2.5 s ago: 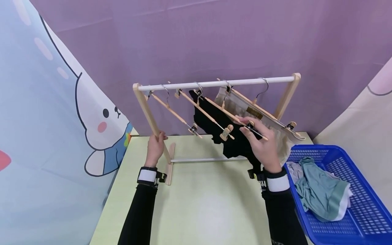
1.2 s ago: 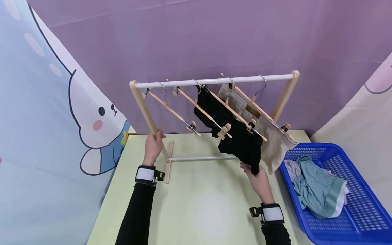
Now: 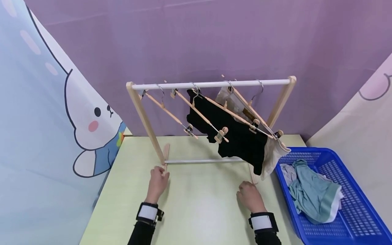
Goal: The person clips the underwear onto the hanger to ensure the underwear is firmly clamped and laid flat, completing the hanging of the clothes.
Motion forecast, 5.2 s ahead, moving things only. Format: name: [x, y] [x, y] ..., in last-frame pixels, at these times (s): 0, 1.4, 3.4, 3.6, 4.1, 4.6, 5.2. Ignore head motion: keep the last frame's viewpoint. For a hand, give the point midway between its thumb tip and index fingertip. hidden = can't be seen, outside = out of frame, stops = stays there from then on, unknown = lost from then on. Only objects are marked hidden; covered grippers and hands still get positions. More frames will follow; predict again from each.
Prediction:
teal boxer briefs: [315, 193] [315, 193] [305, 193] [304, 193] [307, 193] [306, 187] [309, 179]
left hand: [166, 173] [255, 225] [292, 212] stops
right hand: [238, 192] [266, 185] [298, 194] [299, 191] [305, 177] [302, 168] [318, 161]

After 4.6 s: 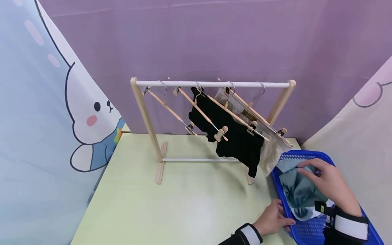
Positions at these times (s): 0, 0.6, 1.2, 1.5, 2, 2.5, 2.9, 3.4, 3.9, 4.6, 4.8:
teal boxer briefs: [301, 186] [306, 177] [284, 184] [278, 186] [272, 187] [252, 195] [241, 191] [222, 182] [218, 177] [218, 180] [222, 177]
left hand: [287, 214] [288, 212] [277, 203] [258, 192] [250, 191] [242, 186] [224, 178] [190, 163] [177, 159] [174, 153] [176, 149]
right hand: [298, 169] [314, 162] [293, 172] [286, 175] [278, 177] [247, 188] [249, 193] [254, 180] [259, 175] [257, 171] [264, 170]

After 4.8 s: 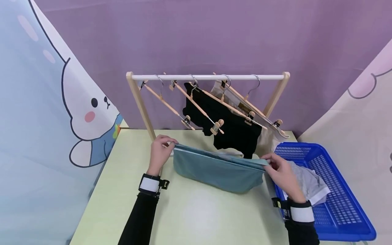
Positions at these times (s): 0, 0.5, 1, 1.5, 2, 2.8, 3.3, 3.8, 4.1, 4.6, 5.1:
teal boxer briefs: [219, 170] [219, 173] [212, 188] [213, 196] [216, 194] [217, 187] [203, 198] [202, 196] [203, 196] [199, 197] [199, 197]
left hand: [173, 144] [180, 144] [200, 146] [209, 163] [211, 185] [169, 183] [175, 172] [179, 199] [180, 198] unknown
right hand: [260, 163] [258, 174] [221, 187] [207, 166] [219, 160] [252, 166] [232, 166] [225, 184] [225, 179] [224, 183] [223, 183]

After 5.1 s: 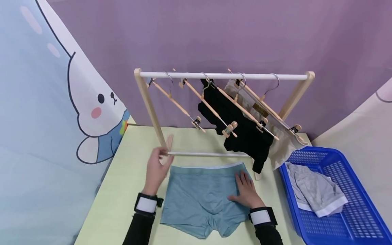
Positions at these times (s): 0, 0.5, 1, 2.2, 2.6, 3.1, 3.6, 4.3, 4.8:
wooden clip hanger: [206, 104] [206, 104] [206, 104] [206, 104] [206, 104] [209, 105] [210, 103] [215, 124] [218, 141]
left hand: [170, 153] [154, 122] [155, 109] [155, 112] stops
right hand: [232, 186] [232, 187] [232, 187] [221, 161] [223, 134] [224, 123] [226, 124] [233, 147] [239, 157]

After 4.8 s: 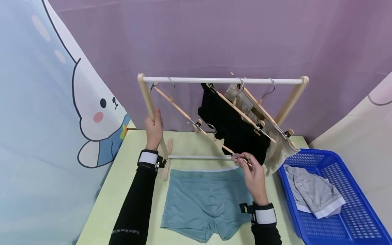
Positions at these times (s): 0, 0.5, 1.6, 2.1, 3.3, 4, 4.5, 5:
teal boxer briefs: [206, 202] [206, 202] hidden [206, 211] [212, 211] [212, 211] [212, 211] [214, 208]
wooden clip hanger: [218, 144] [216, 151] [210, 162] [207, 173] [205, 176] stops
left hand: [159, 116] [165, 145] unknown
right hand: [239, 158] [237, 162] [228, 166] [228, 170] [229, 173] [229, 174] [238, 175] [237, 180]

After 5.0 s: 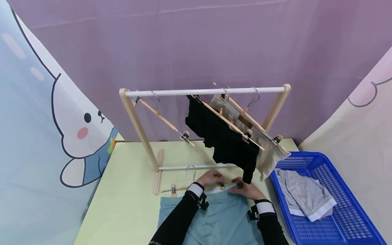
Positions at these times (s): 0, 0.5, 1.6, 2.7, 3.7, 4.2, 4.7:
left hand: [222, 179] [222, 178] [221, 172] [221, 175] [190, 173] [174, 187] [179, 193]

